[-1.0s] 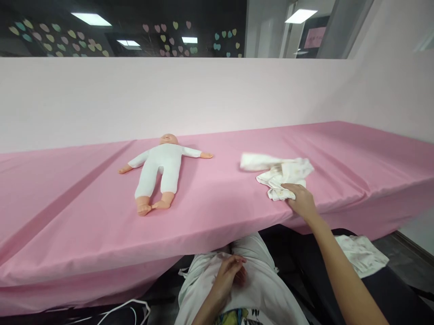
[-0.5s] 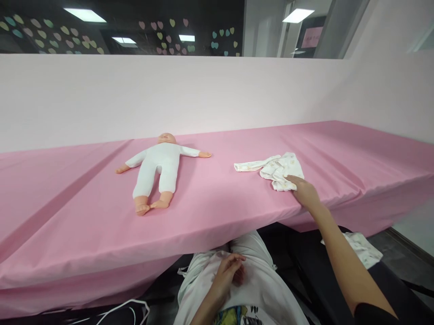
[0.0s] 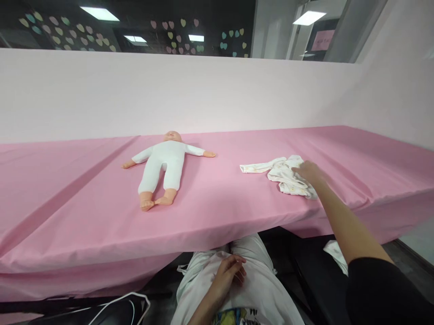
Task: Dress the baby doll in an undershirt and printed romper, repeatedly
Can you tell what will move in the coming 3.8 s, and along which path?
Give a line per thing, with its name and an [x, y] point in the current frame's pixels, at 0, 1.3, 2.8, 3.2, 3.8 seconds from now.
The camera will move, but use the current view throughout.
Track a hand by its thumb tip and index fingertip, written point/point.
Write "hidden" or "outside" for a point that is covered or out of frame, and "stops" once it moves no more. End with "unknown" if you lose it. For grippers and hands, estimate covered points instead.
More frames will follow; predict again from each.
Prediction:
white printed long-sleeved baby shirt: hidden [226, 187] [239, 161] [244, 157] [222, 178]
left hand: [244, 261]/[245, 263] [231, 124]/[230, 127] [221, 146]/[220, 133] [241, 163]/[235, 156] [236, 129]/[227, 141]

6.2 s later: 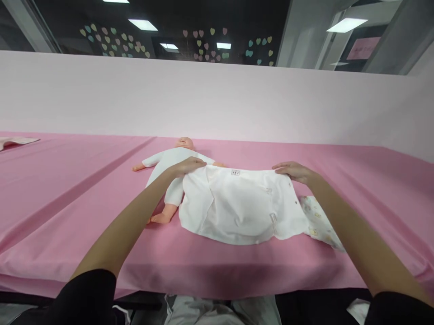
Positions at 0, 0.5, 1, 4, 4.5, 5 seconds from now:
baby doll with white cloth body: [172, 162] [172, 162] [172, 162] [232, 180] [236, 179] [238, 181]
white printed long-sleeved baby shirt: [239, 204] [246, 209] [233, 216] [222, 192] [211, 195] [208, 188]
left hand: [210, 164]/[206, 168] [184, 168]/[173, 178] [205, 173]/[201, 177] [223, 179]/[219, 175] [202, 182]/[203, 183] [200, 174]/[194, 173]
right hand: [275, 171]/[272, 168] [323, 168]/[320, 161] [272, 177]/[269, 175] [243, 185]/[245, 184] [198, 171]/[194, 169] [208, 162]/[209, 158]

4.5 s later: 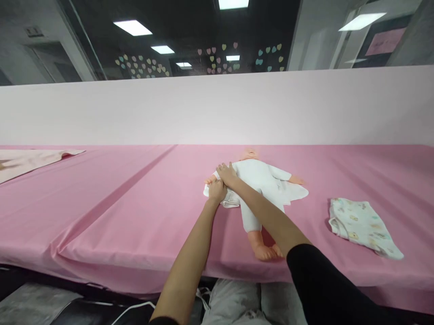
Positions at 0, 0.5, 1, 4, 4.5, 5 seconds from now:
white printed long-sleeved baby shirt: [233, 197] [230, 190] [227, 186] [238, 184] [233, 180] [230, 179]
left hand: [225, 183]/[225, 185] [222, 176]/[216, 175] [218, 164]/[215, 167] [248, 160]/[250, 164] [240, 155]/[239, 163] [240, 149]/[243, 158]
right hand: [221, 173]/[217, 172] [229, 164]/[230, 160] [224, 164]/[226, 159] [268, 180]/[268, 182] [266, 183]/[265, 180] [263, 185]/[261, 183]

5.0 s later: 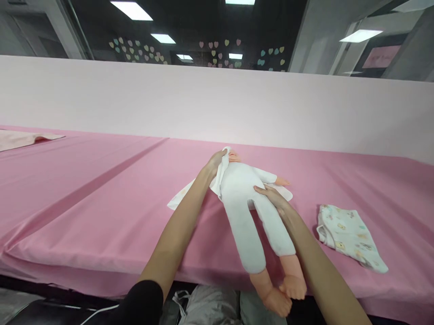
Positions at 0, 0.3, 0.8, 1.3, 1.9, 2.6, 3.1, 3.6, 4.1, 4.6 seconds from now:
baby doll with white cloth body: [241, 185] [243, 182] [243, 185] [237, 180] [233, 178] [231, 180] [227, 181] [227, 182] [228, 182] [234, 184]
white printed long-sleeved baby shirt: [218, 179] [226, 179] [238, 176] [238, 176] [229, 177] [229, 179] [227, 179] [228, 180] [230, 180] [236, 178]
left hand: [232, 147]/[234, 157] [249, 156]/[249, 161] [285, 172]/[283, 158] [263, 181]/[263, 170] [263, 170]/[261, 164] [257, 168]/[270, 159] [254, 173]/[263, 168] [253, 174]/[262, 166] [261, 175]/[261, 171] [243, 158]/[235, 147]
right hand: [253, 187]/[252, 185] [252, 184]/[252, 182] [252, 183]/[251, 180] [259, 185]/[257, 188] [263, 185]/[257, 183] [283, 171]/[284, 168] [284, 168]/[283, 161] [283, 169]/[281, 164] [264, 163]/[262, 159] [252, 168]/[251, 164]

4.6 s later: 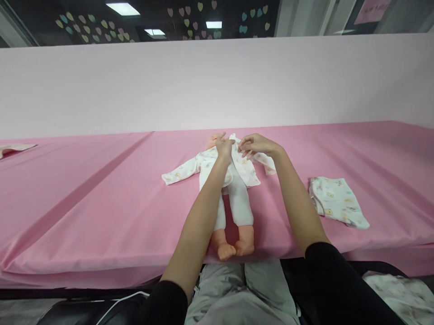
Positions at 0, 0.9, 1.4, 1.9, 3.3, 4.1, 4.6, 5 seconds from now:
baby doll with white cloth body: [227, 172] [227, 172] [227, 172] [222, 169] [234, 165] stops

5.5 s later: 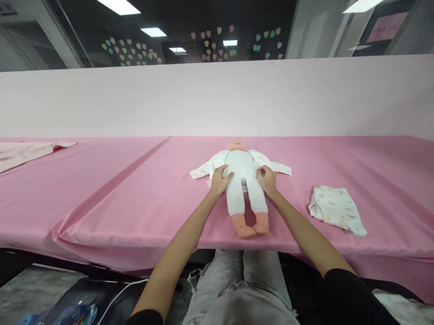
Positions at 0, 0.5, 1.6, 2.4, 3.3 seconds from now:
white printed baby pants: [336, 209] [336, 209] [336, 209] [330, 208] [252, 145]
left hand: [231, 172]/[228, 166] [228, 170]/[225, 165] [220, 171]/[226, 166] [221, 171]/[226, 166] [226, 149]/[226, 139]
right hand: [260, 171]/[257, 171] [253, 171]/[254, 170] [251, 171]/[255, 167] [325, 201]/[335, 193] [269, 115]/[271, 114]

